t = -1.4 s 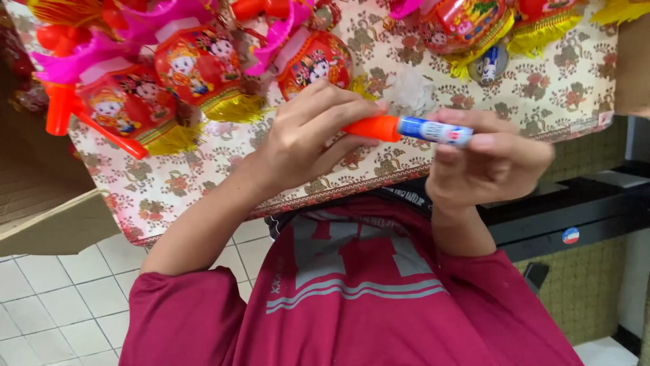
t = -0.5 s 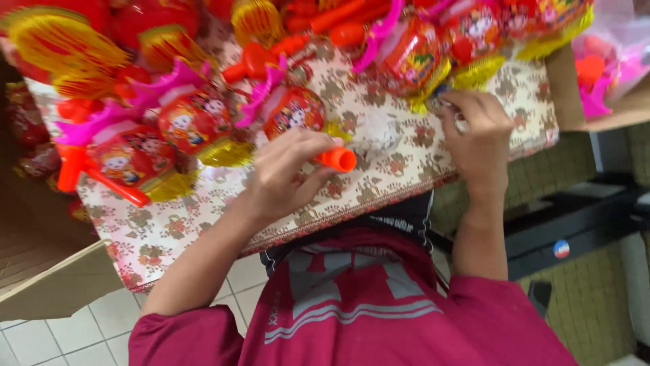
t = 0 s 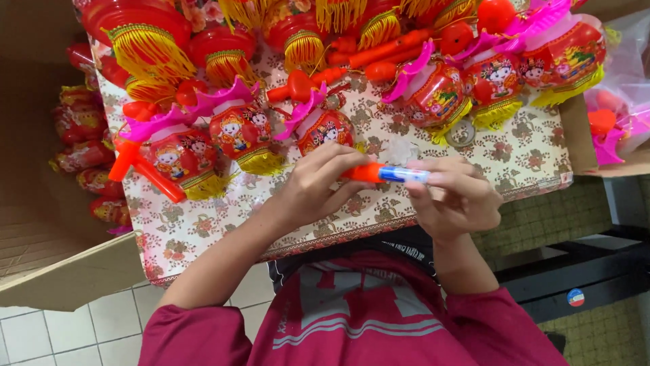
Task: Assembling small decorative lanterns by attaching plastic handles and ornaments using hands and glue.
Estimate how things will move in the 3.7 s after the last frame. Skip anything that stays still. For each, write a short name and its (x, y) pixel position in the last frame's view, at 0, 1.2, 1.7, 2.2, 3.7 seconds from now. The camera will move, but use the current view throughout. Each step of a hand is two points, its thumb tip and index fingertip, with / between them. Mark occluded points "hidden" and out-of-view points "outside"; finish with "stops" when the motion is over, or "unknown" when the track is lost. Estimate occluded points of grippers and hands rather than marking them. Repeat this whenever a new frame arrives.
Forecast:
orange plastic handle tube: (355, 172) (288, 144) (236, 138) (252, 141) (309, 145)
blue and white battery: (404, 175) (290, 143) (273, 143) (254, 143) (314, 141)
crumpled white tissue: (398, 150) (397, 158) (401, 146) (374, 142) hidden
left hand: (374, 183)/(372, 161) (298, 148)/(307, 149) (244, 139)/(256, 135) (264, 145)/(278, 140) (320, 145)/(326, 129)
right hand: (400, 178)/(428, 177) (376, 154)/(378, 136) (416, 131)/(402, 123) (376, 157)/(374, 141) (360, 131)/(351, 122)

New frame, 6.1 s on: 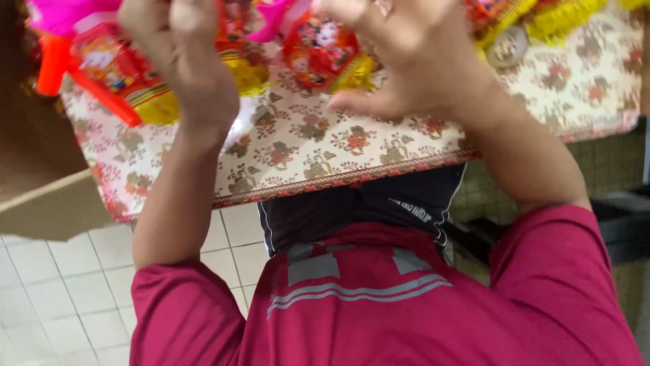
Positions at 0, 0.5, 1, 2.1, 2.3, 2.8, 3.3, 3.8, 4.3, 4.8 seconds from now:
orange plastic handle tube: hidden hidden outside (299, 54) (308, 55) (321, 48) (316, 42) (327, 54) (315, 65) (317, 36)
blue and white battery: hidden hidden outside (309, 49) (319, 47) (334, 46) hidden hidden hidden hidden
red lantern with pink top and yellow fringe: (320, 46) outside outside (352, 91) (352, 91) (360, 64) (354, 72) (365, 72) stops
orange handle cap with string: hidden hidden hidden outside outside (386, 7) (372, 34) (359, 48) (373, 51) (375, 27)
left hand: outside/(186, 28) (223, 2)/(240, 9) outside (356, 58)/(350, 24) (366, 72)/(342, 2) (350, 52)/(326, 16) (344, 57)/(341, 25) (342, 59)/(343, 47) (337, 68)/(338, 54) (352, 63)/(332, 15)
right hand: (321, 102)/(324, 6) outside/(558, 3) outside (369, 83)/outside (343, 87)/(341, 51) (365, 36)/outside (347, 53)/(355, 32) (356, 55)/(351, 50) (348, 71)/(354, 38) (355, 55)/(364, 11)

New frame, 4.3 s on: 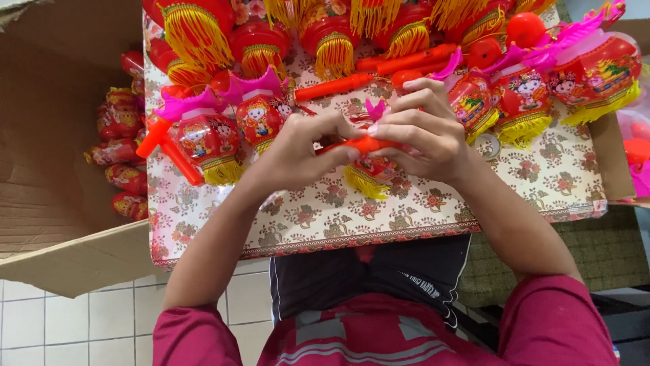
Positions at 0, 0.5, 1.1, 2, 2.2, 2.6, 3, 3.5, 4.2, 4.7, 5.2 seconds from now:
orange plastic handle tube: (343, 148) (345, 132) (349, 129) (350, 124) (355, 131) (344, 130) (345, 125) (344, 119) (344, 120) (347, 124) (340, 127)
orange handle cap with string: (382, 142) (383, 129) (383, 125) (392, 123) (393, 129) (379, 129) (393, 126) (400, 120) (402, 124) (400, 122) (393, 125)
left hand: (358, 151)/(359, 143) (367, 149)/(355, 121) (369, 148)/(346, 119) (362, 135)/(353, 116) (350, 131)/(356, 121) (362, 137)/(355, 123) (365, 138)/(354, 98) (353, 124)/(346, 89) (335, 115)/(336, 68) (338, 124)/(351, 86) (350, 132)/(351, 97)
right hand: (365, 153)/(369, 134) (370, 144)/(376, 119) (375, 136)/(381, 119) (375, 136)/(383, 114) (378, 140)/(384, 121) (367, 138)/(374, 128) (378, 140)/(384, 120) (382, 132)/(392, 108) (384, 138)/(397, 115) (388, 133)/(395, 114) (381, 135)/(386, 120)

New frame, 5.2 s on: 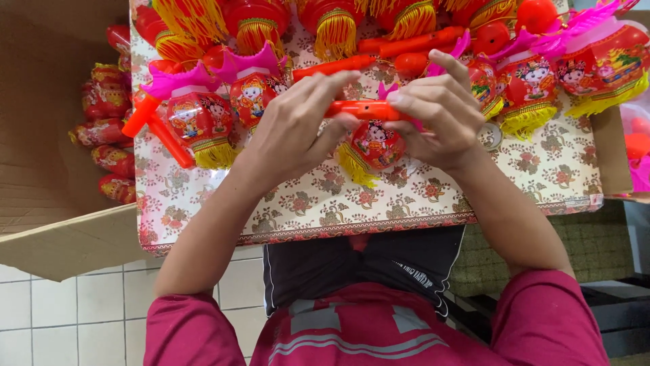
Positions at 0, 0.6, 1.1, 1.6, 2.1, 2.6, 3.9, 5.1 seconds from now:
orange plastic handle tube: (343, 110) (352, 111) (352, 107) (349, 120) (359, 115) (289, 80) (299, 64) (341, 116)
red lantern with pink top and yellow fringe: (376, 143) (376, 143) (376, 143) (376, 143) (376, 143) (351, 115) (419, 52) (409, 155)
orange handle cap with string: (398, 110) (387, 111) (386, 108) (385, 116) (417, 106) (265, 28) (314, 28) (381, 115)
left hand: (354, 115)/(355, 78) (354, 110)/(351, 103) (358, 115)/(355, 94) (370, 131)/(357, 106) (374, 127)/(367, 101) (276, 71)/(295, 33) (305, 75)/(305, 96) (352, 111)/(362, 104)
right hand: (385, 119)/(392, 104) (371, 119)/(376, 103) (371, 118)/(377, 101) (376, 124)/(379, 111) (391, 133)/(399, 74) (426, 100)/(412, 33) (425, 80)/(472, 10) (368, 122)/(376, 105)

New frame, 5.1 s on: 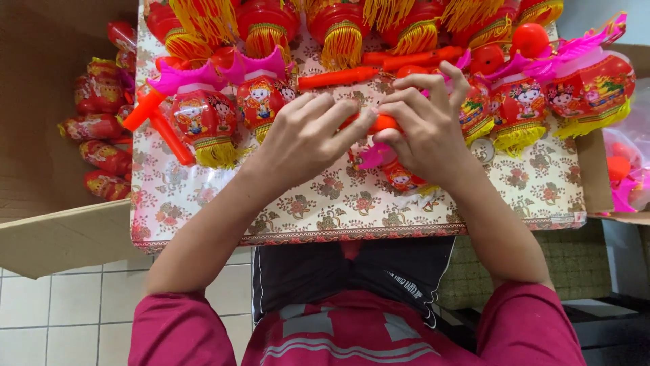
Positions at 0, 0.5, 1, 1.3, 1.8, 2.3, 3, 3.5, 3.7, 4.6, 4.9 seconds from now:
orange plastic handle tube: (347, 122) (344, 118) (347, 127) (344, 127) (346, 129) (350, 130) (362, 118) (362, 113) (373, 127) (410, 148) (380, 112)
blue and white battery: hidden hidden hidden hidden hidden hidden (373, 115) (499, 107) (506, 150) (477, 149) (477, 149)
orange handle cap with string: (385, 124) (385, 118) (389, 123) (388, 127) (390, 130) (384, 129) (367, 67) stops
left hand: (358, 118)/(368, 111) (360, 116)/(362, 115) (361, 132)/(353, 111) (360, 142)/(350, 109) (363, 154)/(357, 114) (370, 163)/(364, 113) (366, 119)/(366, 129) (366, 114)/(366, 125) (380, 127)/(383, 135) (417, 163)/(410, 184) (434, 134)/(447, 140)
right hand: (372, 130)/(380, 115) (370, 124)/(389, 112) (374, 131)/(391, 112) (366, 129)/(390, 119) (368, 146)/(389, 120) (368, 126)/(378, 115) (378, 143)/(375, 81) (552, 105)/(537, 99) (523, 148)/(527, 143) (432, 190)/(416, 174) (493, 195)/(469, 196)

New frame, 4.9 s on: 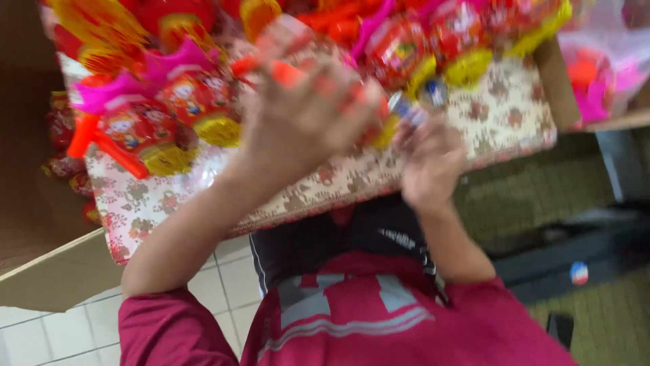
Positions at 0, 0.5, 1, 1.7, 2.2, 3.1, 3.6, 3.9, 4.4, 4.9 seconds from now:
orange plastic handle tube: (289, 76) (229, 42) (198, 60) (202, 68) (209, 62) (242, 73) (260, 85) (268, 85) (263, 77) (275, 88)
blue and white battery: (408, 110) (434, 98) hidden hidden hidden hidden (395, 87) (395, 87) hidden hidden
red lantern with pink top and yellow fringe: (357, 116) (357, 116) (357, 116) (357, 116) (357, 116) (350, 135) (335, 152) (340, 153) (333, 130) (338, 126)
orange handle cap with string: (267, 31) (267, 31) (262, 38) (257, 45) (253, 41) (256, 59) (270, 71) (273, 76) (304, 4) (293, 79)
left hand: (355, 85)/(363, 89) (223, 50)/(244, 46) (194, 70)/(219, 55) (209, 63)/(213, 61) (252, 89)/(219, 43) (257, 86)/(250, 61) (269, 94)/(266, 60) (272, 92)/(269, 60) (273, 89)/(269, 58) (282, 98)/(282, 71)
right hand: (439, 133)/(418, 139) (431, 101)/(435, 89) (350, 90)/(347, 80) (277, 63)/(289, 52) (285, 58)/(263, 32) (271, 71)/(259, 66) (274, 72)/(246, 47) (292, 73)/(272, 52) (318, 27)/outside (303, 92)/(295, 80)

